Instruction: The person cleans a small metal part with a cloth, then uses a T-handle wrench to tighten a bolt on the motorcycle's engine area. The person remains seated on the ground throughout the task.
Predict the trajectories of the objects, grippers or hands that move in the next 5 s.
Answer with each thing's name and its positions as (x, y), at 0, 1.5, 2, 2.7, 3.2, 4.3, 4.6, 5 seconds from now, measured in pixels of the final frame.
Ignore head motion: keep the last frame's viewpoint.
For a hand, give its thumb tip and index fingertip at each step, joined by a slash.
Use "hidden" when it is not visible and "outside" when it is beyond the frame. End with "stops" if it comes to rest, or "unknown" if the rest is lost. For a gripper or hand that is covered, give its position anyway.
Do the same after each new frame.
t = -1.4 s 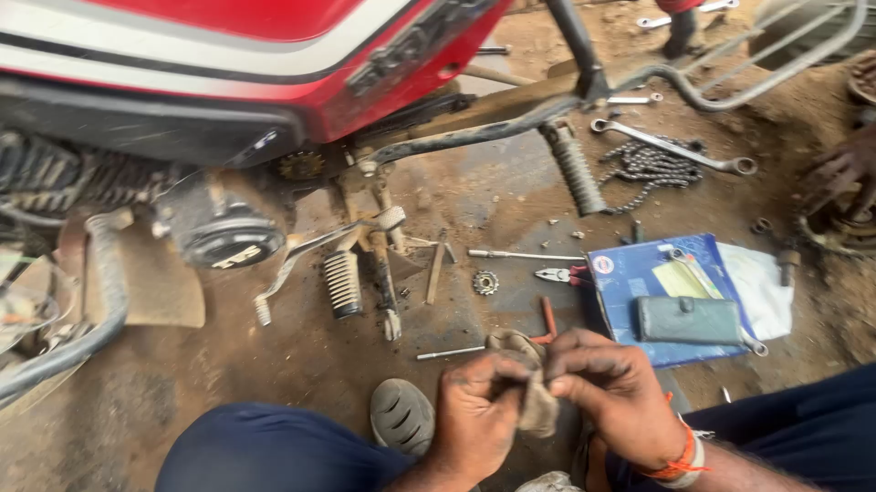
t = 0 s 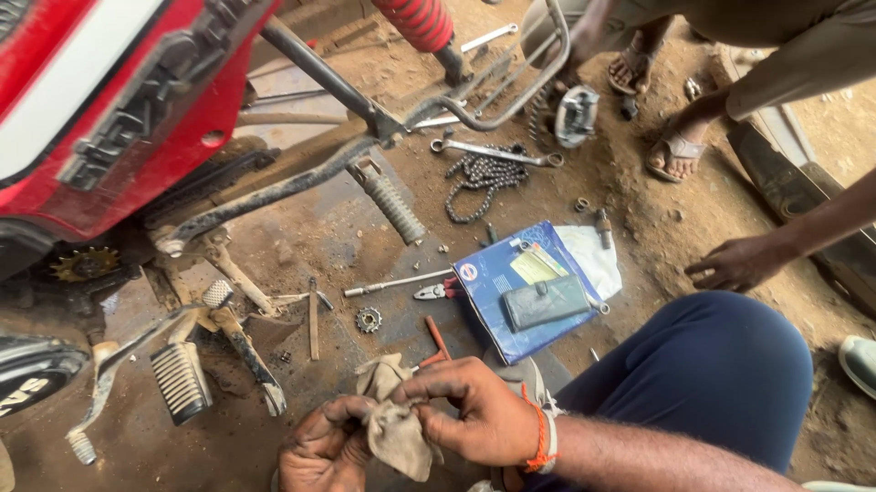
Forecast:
dirty beige cloth: (394, 424) (408, 446) (410, 385) (416, 399) (424, 437) (468, 374) (497, 330) (455, 343)
left hand: (372, 426)/(366, 411) (396, 415)/(404, 409) (401, 433)/(403, 426) (410, 425)/(384, 403) (401, 405)/(396, 394) (437, 375)/(431, 361) (375, 370)/(370, 359) (380, 361)/(374, 352)
right hand: (423, 413)/(399, 403) (410, 429)/(411, 412) (424, 431)/(425, 420) (446, 402)/(442, 405) (459, 388)/(440, 383) (493, 289)/(474, 310) (501, 279)/(486, 268) (489, 287)/(477, 269)

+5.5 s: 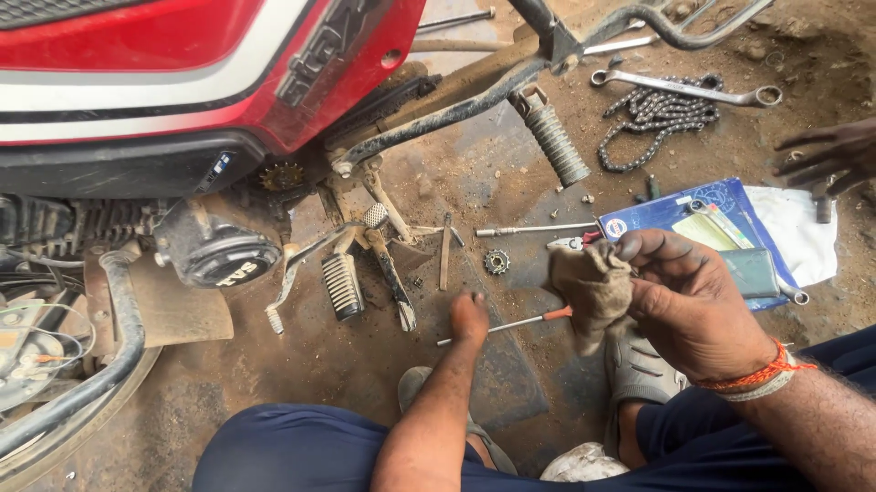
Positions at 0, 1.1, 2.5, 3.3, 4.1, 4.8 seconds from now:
dirty beige cloth: (591, 290) (567, 372) (544, 388) (554, 381) (524, 382) (518, 385)
small metal bolt: hidden (546, 318) (536, 347) (532, 336) hidden hidden
left hand: (480, 295)/(479, 292) (549, 347)/(547, 333) (518, 353)/(531, 356) (525, 344)/(534, 340) (344, 226)/(342, 219) (313, 205)/(298, 207)
right hand: (637, 286)/(625, 254) (580, 334)/(566, 322) (559, 381)/(547, 356) (570, 360)/(553, 332) (554, 401)/(539, 371) (536, 397)/(522, 364)

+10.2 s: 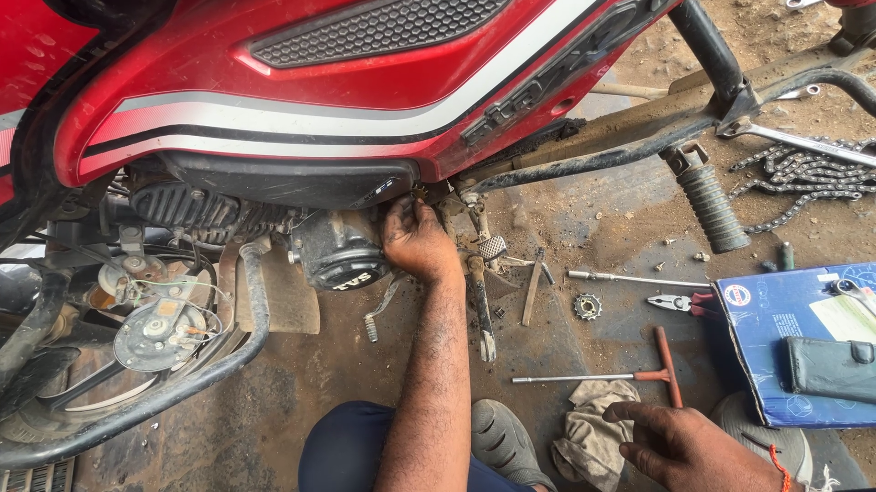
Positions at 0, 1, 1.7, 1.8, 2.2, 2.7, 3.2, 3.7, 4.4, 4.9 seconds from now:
left hand: (420, 205)/(412, 195) (420, 205)/(406, 198) (408, 201)/(420, 201) (413, 197)/(420, 198) (417, 200)/(422, 202) (385, 180)/(389, 186) (377, 178)/(381, 181) (378, 180)/(384, 184) (382, 182)/(389, 184) (375, 179)/(385, 179)
right hand: (618, 453)/(608, 418) (623, 454)/(612, 417) (621, 454)/(609, 420) (618, 454)/(605, 419) (625, 455)/(612, 418) (617, 459)/(582, 427) outside/(617, 488) (619, 478)/(613, 474) stops

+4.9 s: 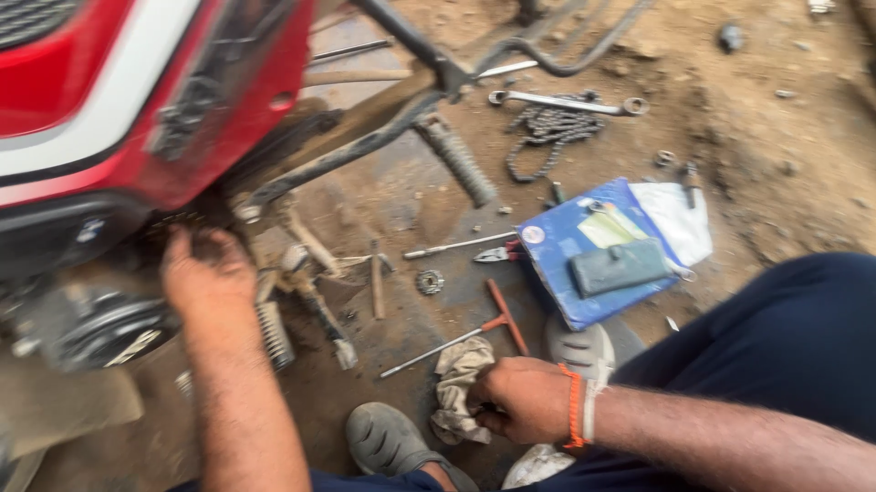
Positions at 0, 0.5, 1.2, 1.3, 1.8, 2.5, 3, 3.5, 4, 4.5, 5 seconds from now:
left hand: (170, 220)/(184, 217) (225, 227)/(240, 223) (232, 221)/(239, 220) (235, 225)/(242, 223) (228, 319)/(215, 298) (170, 286)/(174, 277) (170, 285)/(175, 278) (173, 283)/(177, 277) (177, 280)/(181, 273) (179, 279)/(183, 272) (185, 278)/(188, 269)
right hand: (487, 421)/(482, 419) (516, 414)/(491, 399) (512, 409)/(495, 395) (509, 406)/(491, 392) (375, 328)/(379, 316) (216, 253)/(226, 251) (206, 248)/(218, 247) (202, 242)/(208, 251) (199, 245)/(215, 254) (204, 247)/(223, 247) (212, 239)/(224, 252)

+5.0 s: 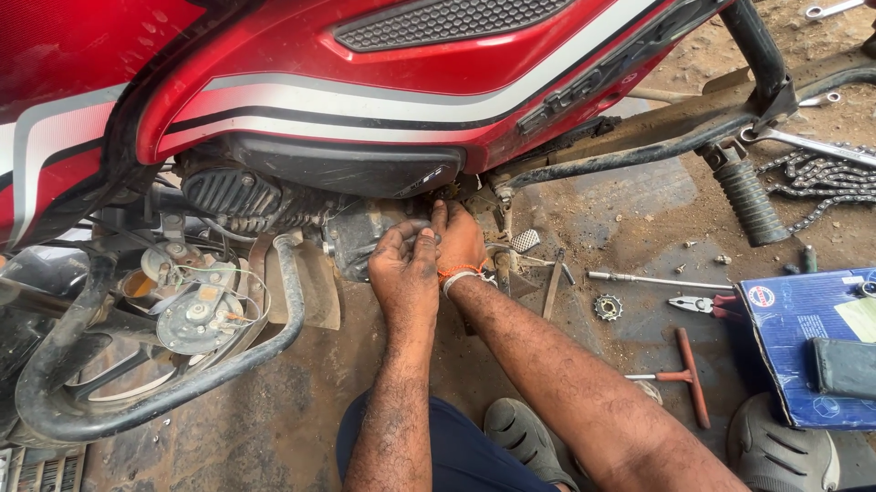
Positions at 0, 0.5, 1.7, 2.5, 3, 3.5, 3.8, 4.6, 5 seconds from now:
dirty beige cloth: (647, 391) (647, 391) (499, 439) (525, 432) stops
T-handle wrench with orange grip: (638, 377) (638, 377) (596, 375) (528, 346) (458, 329) (458, 332) (458, 328) stops
left hand: (428, 232)/(428, 226) (451, 238)/(450, 256) (503, 413)/(507, 406) (519, 300)/(522, 292) (452, 278)/(462, 273) (448, 280)/(460, 276) (448, 280)/(460, 275) (460, 293)/(458, 279) (459, 290)/(465, 282)
right hand: (438, 204)/(437, 217) (535, 442)/(514, 428) (618, 372)/(617, 365) (546, 390)/(521, 340) (466, 372)/(454, 344) (465, 378)/(456, 348) (466, 378)/(453, 344) (465, 364)/(454, 350) (467, 354)/(446, 346)

